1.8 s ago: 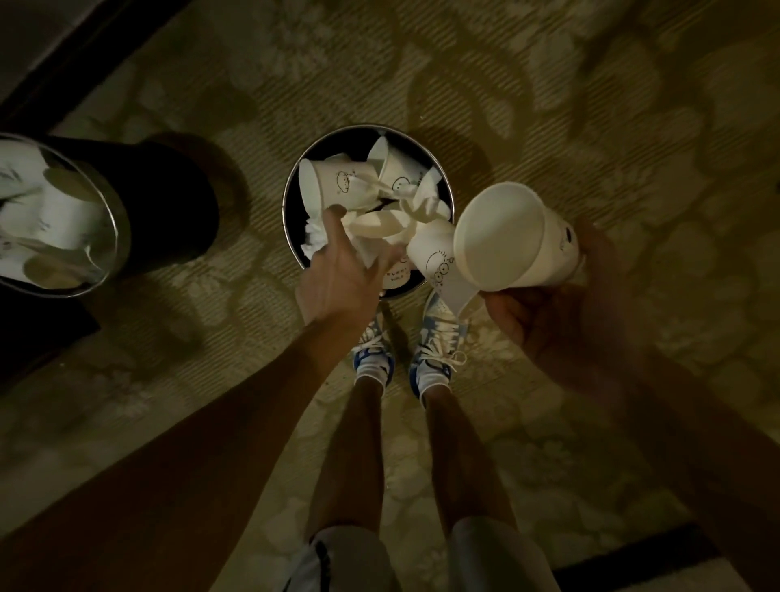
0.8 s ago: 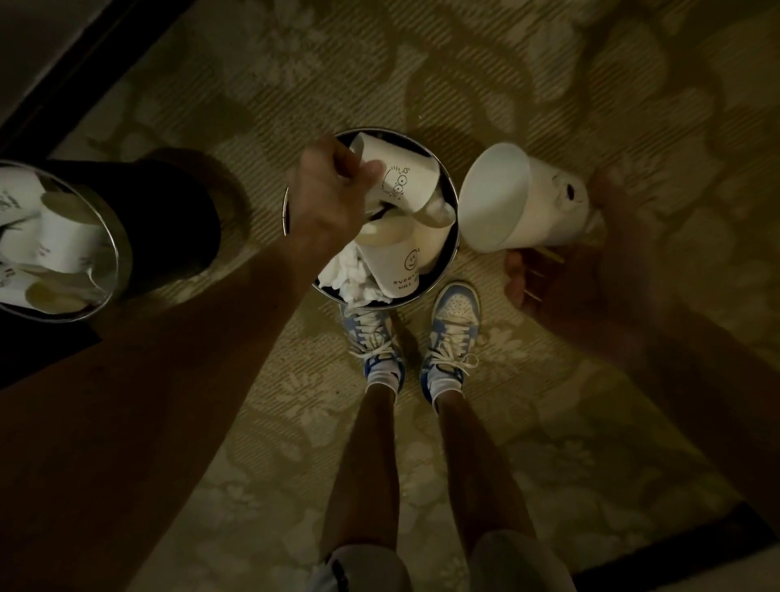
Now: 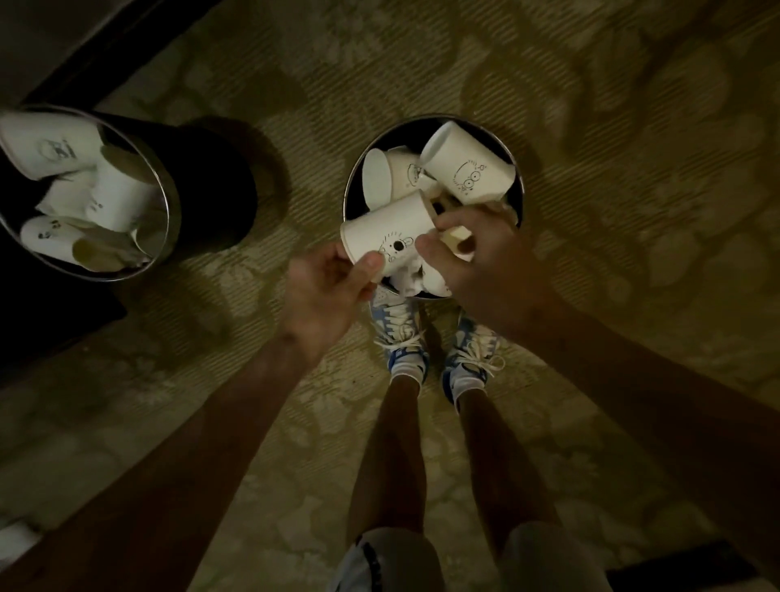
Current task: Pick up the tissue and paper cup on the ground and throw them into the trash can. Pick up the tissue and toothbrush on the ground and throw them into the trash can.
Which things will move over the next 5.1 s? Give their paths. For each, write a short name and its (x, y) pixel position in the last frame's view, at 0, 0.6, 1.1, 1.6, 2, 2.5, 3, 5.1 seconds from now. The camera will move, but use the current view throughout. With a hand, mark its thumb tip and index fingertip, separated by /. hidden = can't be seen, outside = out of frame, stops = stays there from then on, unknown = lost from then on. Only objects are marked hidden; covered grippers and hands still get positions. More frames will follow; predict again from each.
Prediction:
paper cup with black-nosed cartoon: (390, 234) (400, 219) (411, 217) (411, 217) hidden hidden hidden hidden
left hand: (376, 256)/(373, 257) (404, 252)/(397, 249) (327, 146)/(298, 194) unknown
right hand: (418, 236)/(430, 225) (424, 237)/(425, 196) (533, 214)/(548, 197) unknown

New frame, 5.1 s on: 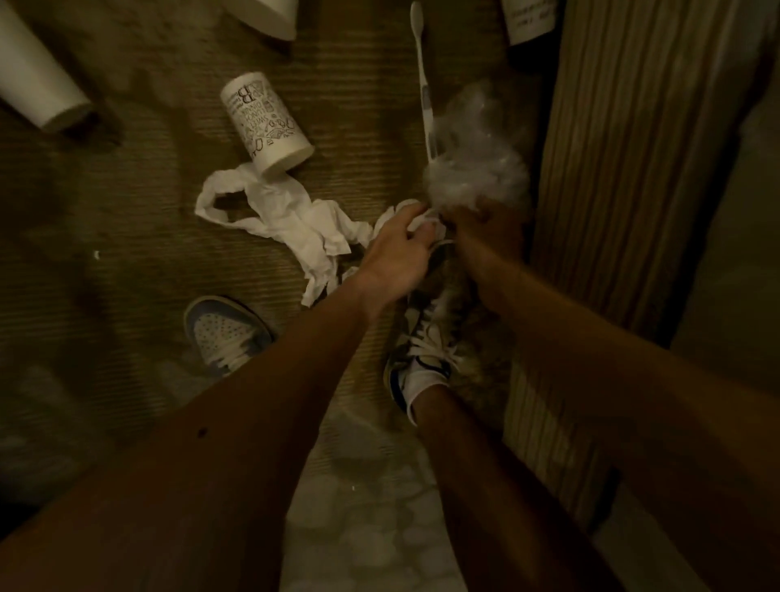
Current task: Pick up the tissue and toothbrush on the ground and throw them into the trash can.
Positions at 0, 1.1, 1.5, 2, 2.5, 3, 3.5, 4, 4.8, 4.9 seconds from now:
clear plastic wrapper: (478, 159) (316, 404) (294, 373) (290, 321) (367, 321) (453, 282) (438, 275) (426, 266) (451, 259) (458, 262)
crumpled white tissue: (396, 220) (392, 231) (392, 231) (392, 231) (392, 231) (392, 231) (365, 250) (385, 272) (428, 266) (434, 266)
long white tissue with loop: (290, 220) (290, 220) (290, 220) (290, 220) (290, 220) (290, 220) (290, 220) (282, 202) (369, 285) (359, 285)
left hand: (432, 215)/(426, 200) (252, 248)/(309, 245) (186, 239)/(267, 234) (249, 266)/(281, 320) (334, 310)/(349, 305) (398, 262)/(388, 219) (384, 231)/(408, 269) (284, 215)/(304, 230) (358, 305)/(369, 257) (376, 315)/(390, 275)
right hand: (453, 208)/(467, 201) (266, 248)/(276, 269) (263, 254)/(250, 302) (312, 236)/(254, 284) (332, 257)/(285, 283) (473, 255)/(472, 260) (451, 215)/(401, 242) (394, 217)/(392, 240) (426, 201)/(425, 225) (437, 205)/(435, 232)

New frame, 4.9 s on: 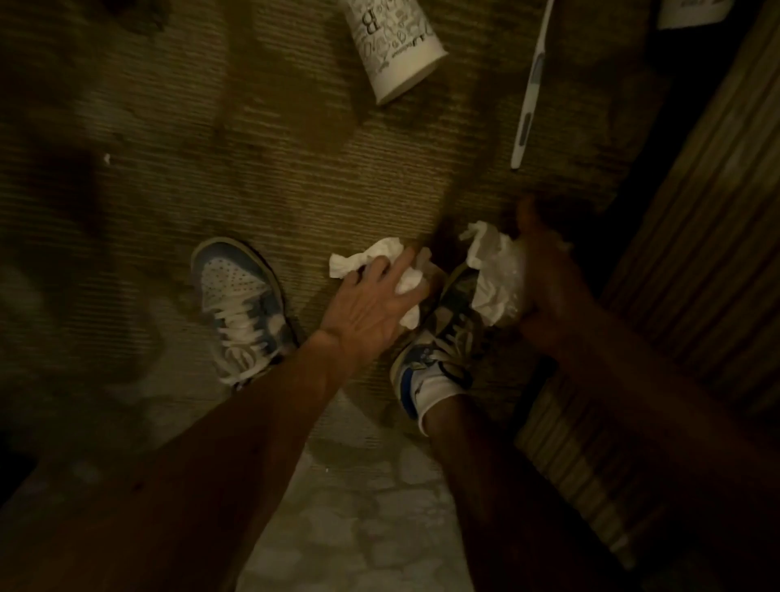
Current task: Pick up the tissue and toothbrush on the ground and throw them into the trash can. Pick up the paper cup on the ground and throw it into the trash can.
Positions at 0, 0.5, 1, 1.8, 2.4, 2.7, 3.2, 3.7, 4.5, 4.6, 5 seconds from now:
clear plastic wrapper: (512, 271) (507, 263) (474, 151) (404, 217) hidden hidden hidden hidden hidden hidden hidden
crumpled white tissue: (490, 271) (479, 258) (459, 236) (425, 200) hidden hidden hidden hidden hidden hidden hidden
long white tissue with loop: (388, 266) (405, 251) (440, 165) (374, 159) hidden hidden hidden hidden hidden hidden hidden
white toothbrush: (535, 77) (535, 77) (535, 77) (520, 66) hidden hidden hidden hidden hidden hidden hidden
left hand: (405, 307)/(431, 266) (428, 168)/(412, 246) (545, 122)/(506, 151) (416, 134)/(400, 165) unknown
right hand: (516, 201)/(496, 231) (536, 177)/(474, 208) (610, 68)/(409, 127) (492, 120)/(495, 143) unknown

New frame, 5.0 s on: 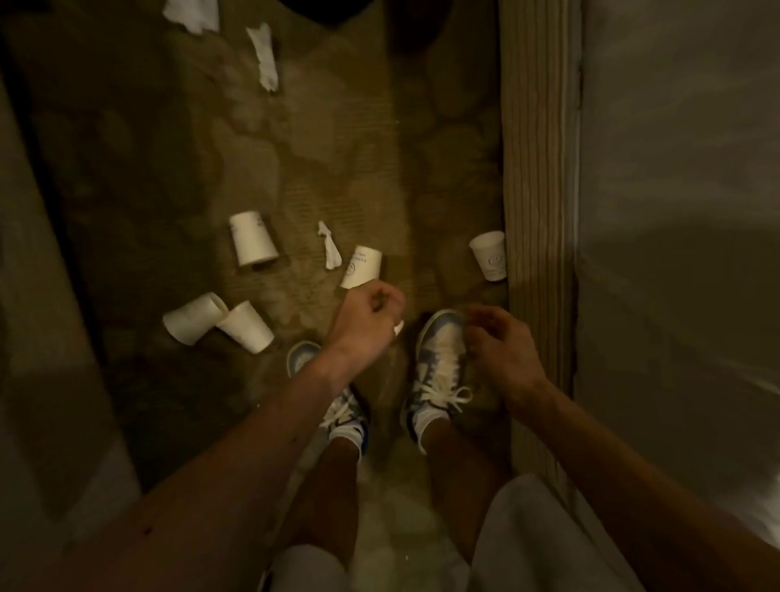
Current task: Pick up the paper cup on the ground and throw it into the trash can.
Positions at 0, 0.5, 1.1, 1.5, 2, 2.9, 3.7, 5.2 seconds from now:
smiley-face paper cup: (490, 255) (490, 255) (467, 241) (404, 271) (408, 318) (425, 294) (416, 286) outside
doodle-patterned paper cup: (397, 327) (397, 327) (397, 327) (397, 327) (377, 325) (398, 295) (389, 290) (293, 22)
smiley-face paper cup: (362, 269) (362, 269) (362, 269) (362, 269) (362, 269) (362, 269) (362, 269) (249, 38)
small twisted tissue: (329, 245) (329, 245) (329, 245) (329, 245) (329, 245) (329, 245) (330, 263) hidden
left hand: (400, 292)/(405, 302) (451, 266)/(461, 254) (459, 228)/(460, 231) (399, 253)/(392, 261) (369, 324)/(362, 308) (346, 254)/(339, 242) (332, 245)/(330, 244) outside
right hand: (470, 326)/(466, 308) (448, 312)/(463, 293) (445, 276)/(458, 255) (389, 280)/(408, 253) (397, 322)/(391, 314) (436, 294)/(403, 278) (426, 284)/(392, 274) outside

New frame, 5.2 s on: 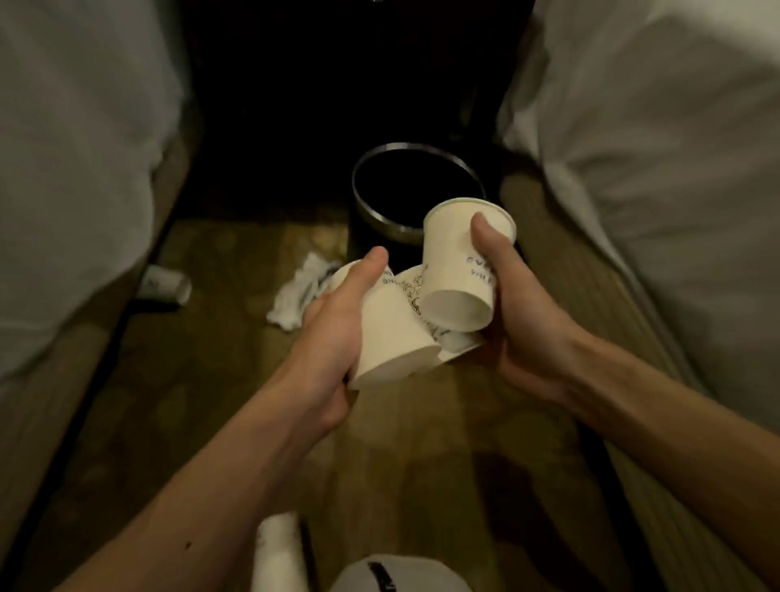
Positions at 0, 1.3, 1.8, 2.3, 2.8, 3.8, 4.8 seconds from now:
smiley-face paper cup: (464, 262) (452, 208) hidden hidden hidden hidden hidden
smiley-face paper cup: (383, 327) (412, 224) (384, 226) stops
paper cup with small sketch: outside outside outside outside outside outside (265, 512)
left hand: (395, 257)/(405, 281) (418, 169)/(408, 161) (357, 252)/(323, 275) outside outside outside outside/(230, 589)
right hand: (474, 222)/(407, 277) (444, 187)/(455, 204) (359, 314)/(366, 306) outside outside outside (243, 547)/(254, 548)

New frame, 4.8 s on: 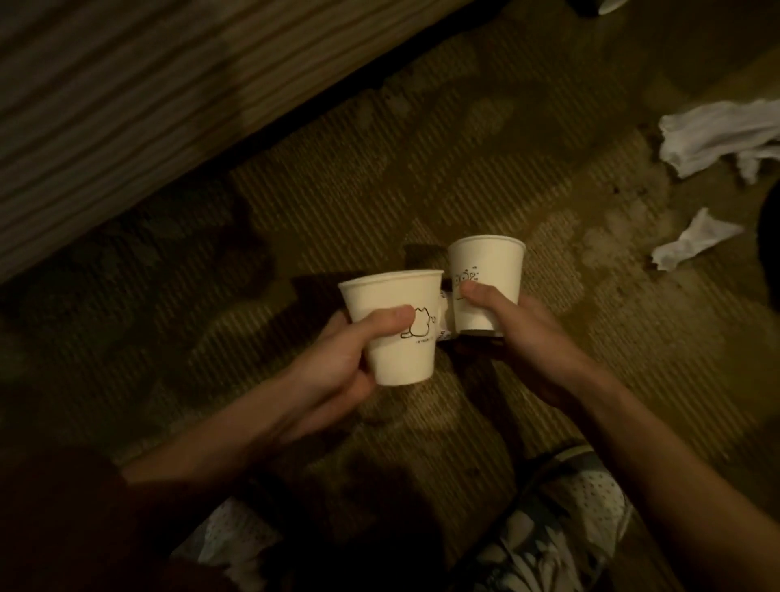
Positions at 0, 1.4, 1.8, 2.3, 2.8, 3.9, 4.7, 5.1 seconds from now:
paper cup with small sketch: (485, 284) hidden outside outside outside outside outside hidden
paper cup with cat drawing: (397, 326) hidden outside outside stops
short rolled tissue: (695, 239) (695, 239) (695, 239) (695, 239) (695, 239) (778, 146) (770, 259) (710, 202)
wide wrinkled tissue: (717, 134) (717, 134) (717, 134) (717, 134) (717, 134) (717, 134) (720, 121) (691, 171)

